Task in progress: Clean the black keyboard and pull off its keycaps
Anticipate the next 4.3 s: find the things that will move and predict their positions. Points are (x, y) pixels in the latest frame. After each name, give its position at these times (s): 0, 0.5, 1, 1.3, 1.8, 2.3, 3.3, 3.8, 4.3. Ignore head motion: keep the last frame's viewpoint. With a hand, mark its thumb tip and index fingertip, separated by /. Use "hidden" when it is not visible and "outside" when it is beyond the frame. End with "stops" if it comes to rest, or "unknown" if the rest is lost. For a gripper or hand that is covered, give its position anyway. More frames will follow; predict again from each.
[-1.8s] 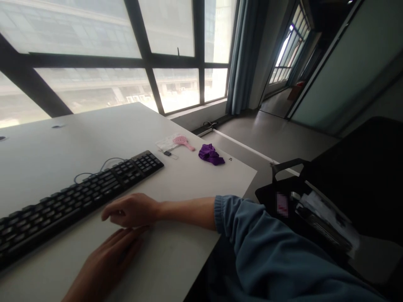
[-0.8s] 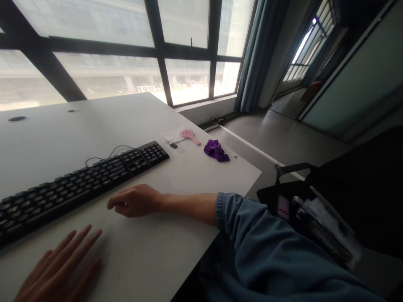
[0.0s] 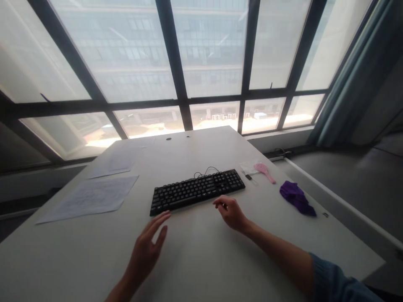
black keyboard: (199, 190) (199, 190) (194, 191) (191, 181) (190, 159) (190, 159) (183, 159) (181, 159) (181, 162)
left hand: (165, 228)/(168, 217) (145, 194)/(143, 191) (155, 203)/(150, 199) (150, 185)/(144, 186) (141, 162)/(149, 162) (147, 170)/(146, 168) (152, 168)/(154, 164) (148, 166)/(147, 162) (145, 167)/(147, 163)
right hand: (220, 204)/(213, 205) (234, 172)/(236, 169) (233, 174)/(233, 172) (231, 164)/(232, 164) (233, 146)/(230, 147) (233, 149)/(229, 144) (207, 145)/(217, 132) (184, 161)/(188, 149) (188, 162)/(189, 154)

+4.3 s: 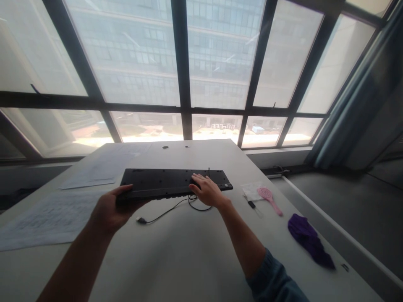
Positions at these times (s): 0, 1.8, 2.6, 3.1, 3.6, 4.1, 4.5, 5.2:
black keyboard: (178, 183) (177, 195) (182, 228) (187, 232) (183, 244) (186, 220) (183, 220) (186, 245)
left hand: (133, 188)/(136, 182) (121, 190)/(112, 219) (132, 222)/(109, 260) (125, 232)/(115, 262) (117, 249)/(104, 280) (129, 225)/(128, 238) (131, 213)/(136, 208) (122, 237)/(129, 233)
right hand: (187, 186)/(189, 174) (224, 183)/(228, 180) (224, 199)/(230, 205) (230, 201)/(235, 209) (229, 209)/(237, 217) (228, 200)/(235, 206) (228, 199)/(231, 193) (249, 200)/(246, 196)

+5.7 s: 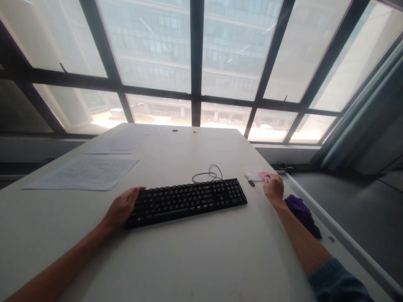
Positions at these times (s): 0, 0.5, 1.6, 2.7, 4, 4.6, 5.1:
white cleaning wipe: (253, 174) (253, 174) (239, 160) (161, 196) (156, 199) (154, 200) (154, 202)
left hand: (139, 189)/(144, 190) (139, 189)/(145, 190) (135, 188)/(143, 189) (139, 193)/(144, 192) (144, 215)/(150, 200) (144, 212)/(147, 196) (149, 218)/(152, 201)
right hand: (267, 180)/(266, 176) (271, 181)/(269, 180) (242, 158)/(242, 158) (135, 225)/(151, 197) (142, 232)/(151, 208) (140, 236)/(146, 217) (146, 225)/(151, 213)

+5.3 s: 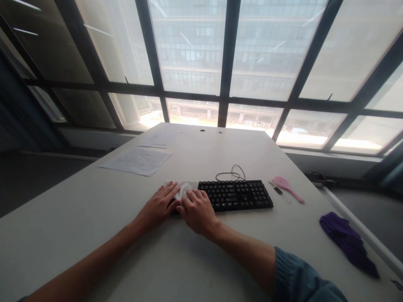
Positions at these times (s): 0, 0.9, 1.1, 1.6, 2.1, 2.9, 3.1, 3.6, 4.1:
white cleaning wipe: (184, 190) (185, 192) (182, 196) (184, 197) (191, 197) (199, 194) (193, 195) (187, 193) (186, 193)
left hand: (178, 202)/(181, 188) (179, 201)/(180, 187) (177, 199)/(172, 181) (172, 221)/(174, 181) (173, 219)/(174, 181) (173, 219)/(176, 182) (173, 218)/(176, 182) (173, 218)/(171, 180) (172, 217)/(171, 180)
right hand: (176, 209)/(181, 201) (178, 209)/(182, 199) (185, 202)/(188, 203) (187, 201)/(187, 205) (170, 220)/(172, 199) (176, 208)/(188, 188) (173, 214)/(180, 192) (165, 209)/(173, 189) (162, 211)/(170, 189)

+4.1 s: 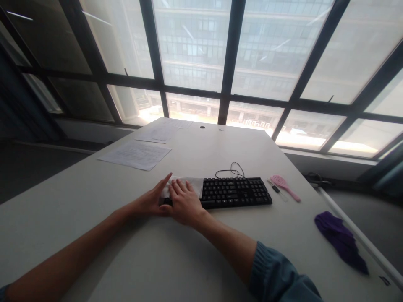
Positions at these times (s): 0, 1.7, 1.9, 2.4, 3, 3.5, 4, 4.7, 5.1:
white cleaning wipe: (184, 188) (188, 201) (199, 195) (198, 190) (200, 188) (201, 189) (196, 192) (219, 180) (189, 186)
right hand: (160, 205)/(169, 184) (172, 229)/(175, 199) (182, 221)/(187, 194) (174, 209)/(189, 185) (176, 207)/(188, 184) (178, 205)/(190, 185) (175, 210)/(185, 187) (208, 182)/(213, 170) (171, 196)/(179, 178)

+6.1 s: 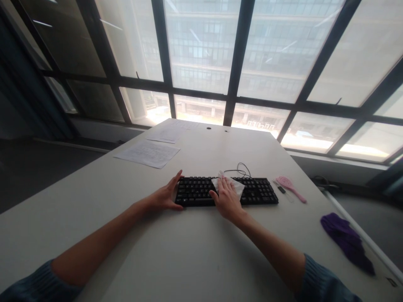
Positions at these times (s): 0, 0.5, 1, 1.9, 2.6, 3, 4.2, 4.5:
white cleaning wipe: (229, 185) (198, 184) (206, 182) (205, 182) (206, 183) (206, 185) (205, 192) (203, 190)
right hand: (210, 190)/(219, 178) (178, 198)/(185, 180) (186, 190)/(195, 175) (185, 189)/(194, 175) (184, 187)/(194, 175) (183, 193)/(194, 179) (180, 208)/(192, 188) (177, 208)/(189, 187)

